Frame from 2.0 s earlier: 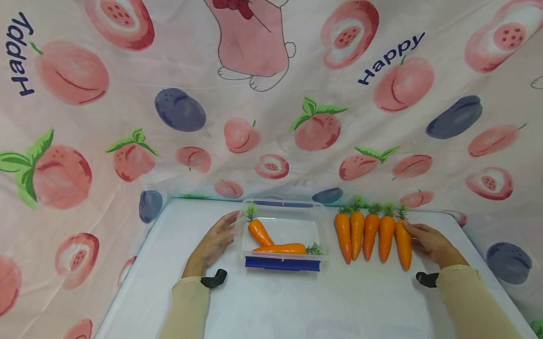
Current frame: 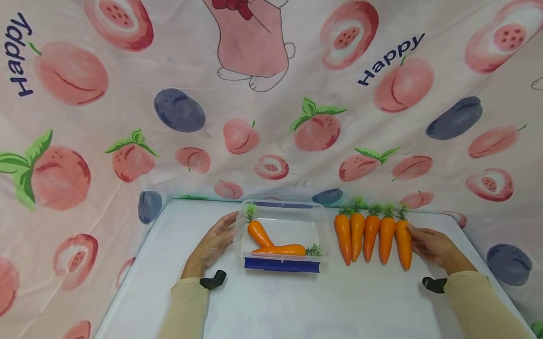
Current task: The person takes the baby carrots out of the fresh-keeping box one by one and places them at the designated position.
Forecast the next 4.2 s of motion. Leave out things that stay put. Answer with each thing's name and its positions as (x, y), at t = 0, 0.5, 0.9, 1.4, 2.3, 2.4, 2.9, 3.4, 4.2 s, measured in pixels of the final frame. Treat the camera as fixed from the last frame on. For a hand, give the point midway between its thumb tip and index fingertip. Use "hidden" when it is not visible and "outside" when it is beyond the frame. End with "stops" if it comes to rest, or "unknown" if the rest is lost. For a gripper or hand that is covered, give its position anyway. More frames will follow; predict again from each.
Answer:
right hand: (411, 229) (410, 221) (399, 214) (376, 208) (330, 207) (324, 208) (299, 221) (284, 231) (283, 245)

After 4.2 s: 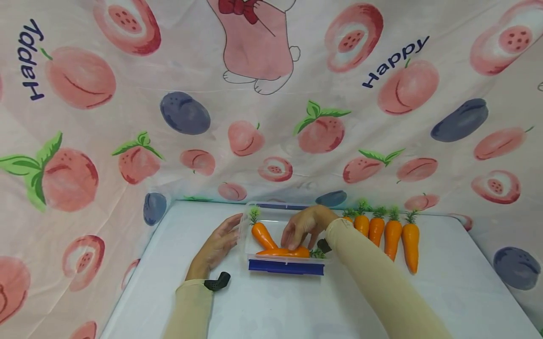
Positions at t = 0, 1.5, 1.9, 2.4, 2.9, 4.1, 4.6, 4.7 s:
orange toy carrot: (287, 252) (283, 250) (282, 244) (293, 232) (309, 223) (350, 231) (366, 248) (368, 253)
right hand: (286, 247) (290, 252) (292, 244) (302, 231) (321, 224) (362, 230) (377, 238) (377, 240)

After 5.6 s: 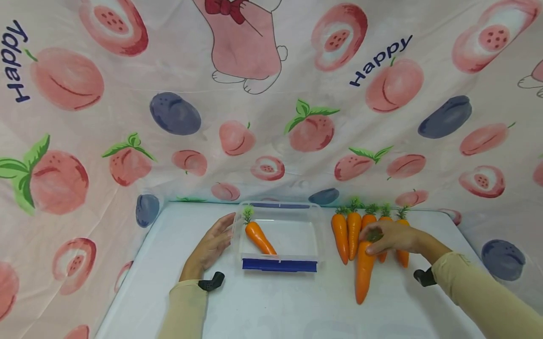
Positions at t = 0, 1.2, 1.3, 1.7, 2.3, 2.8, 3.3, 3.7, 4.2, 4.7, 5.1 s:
orange toy carrot: (364, 270) (360, 275) (360, 276) (359, 279) (359, 280) (357, 286) stops
right hand: (364, 245) (359, 246) (358, 246) (357, 247) (359, 243) (363, 232) (351, 219) (325, 211) (293, 212) (270, 220) (261, 221)

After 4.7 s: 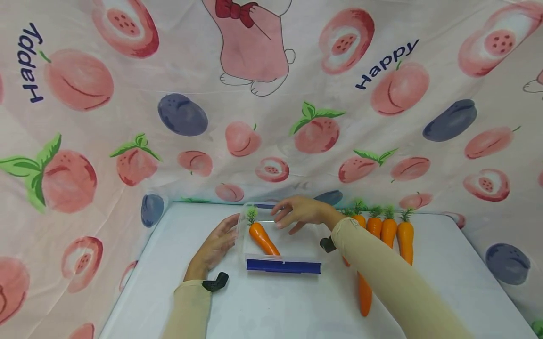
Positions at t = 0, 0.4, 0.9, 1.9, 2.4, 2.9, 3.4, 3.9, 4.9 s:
orange toy carrot: (263, 239) (263, 239) (263, 239) (264, 241) (267, 238) (274, 230) (288, 225) (314, 225) (339, 234)
right hand: (275, 221) (265, 222) (258, 227) (257, 231) (259, 228) (265, 217) (279, 208) (305, 208) (331, 214)

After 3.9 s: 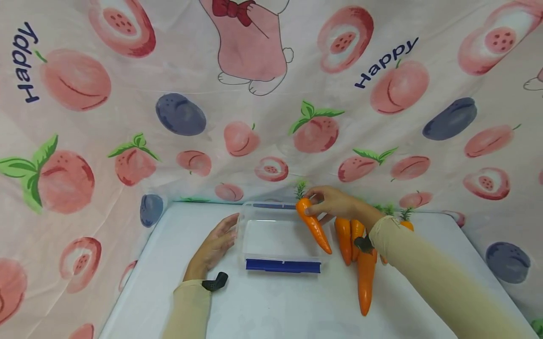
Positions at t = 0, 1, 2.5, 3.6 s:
orange toy carrot: (314, 224) (338, 234) (398, 256) (400, 270)
right hand: (304, 208) (331, 214) (396, 234) (400, 249)

